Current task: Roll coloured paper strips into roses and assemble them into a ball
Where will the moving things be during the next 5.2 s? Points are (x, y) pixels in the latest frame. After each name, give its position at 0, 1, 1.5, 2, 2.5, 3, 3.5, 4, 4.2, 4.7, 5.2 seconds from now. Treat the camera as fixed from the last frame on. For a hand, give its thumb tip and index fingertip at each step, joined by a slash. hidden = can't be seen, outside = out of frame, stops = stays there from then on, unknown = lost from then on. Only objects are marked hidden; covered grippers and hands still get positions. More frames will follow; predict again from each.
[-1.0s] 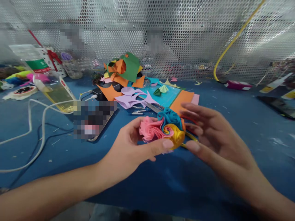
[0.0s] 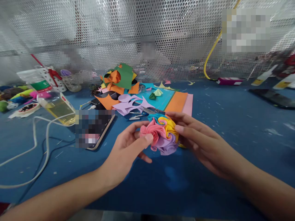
multicoloured paper rose ball: (160, 134) (164, 134) (168, 137) (168, 136) (165, 140) (164, 145) (165, 154) (163, 152) (163, 152) (162, 147) (163, 144)
left hand: (153, 133)/(152, 125) (153, 129)/(155, 127) (157, 135)/(162, 140) (162, 142)/(163, 142) (157, 154)/(161, 143) (170, 164)/(167, 157) (169, 188)/(176, 184) (165, 183)/(176, 175) (165, 181)/(174, 175) (160, 167)/(165, 167) (165, 167)/(166, 161)
right hand: (172, 123)/(165, 116) (172, 119)/(162, 115) (173, 124)/(162, 115) (168, 122)/(160, 124) (165, 124)/(160, 127) (165, 128)/(153, 123) (168, 135)/(154, 125) (167, 137)/(153, 127) (168, 136)/(155, 126) (168, 135)/(155, 122) (169, 132)/(157, 124)

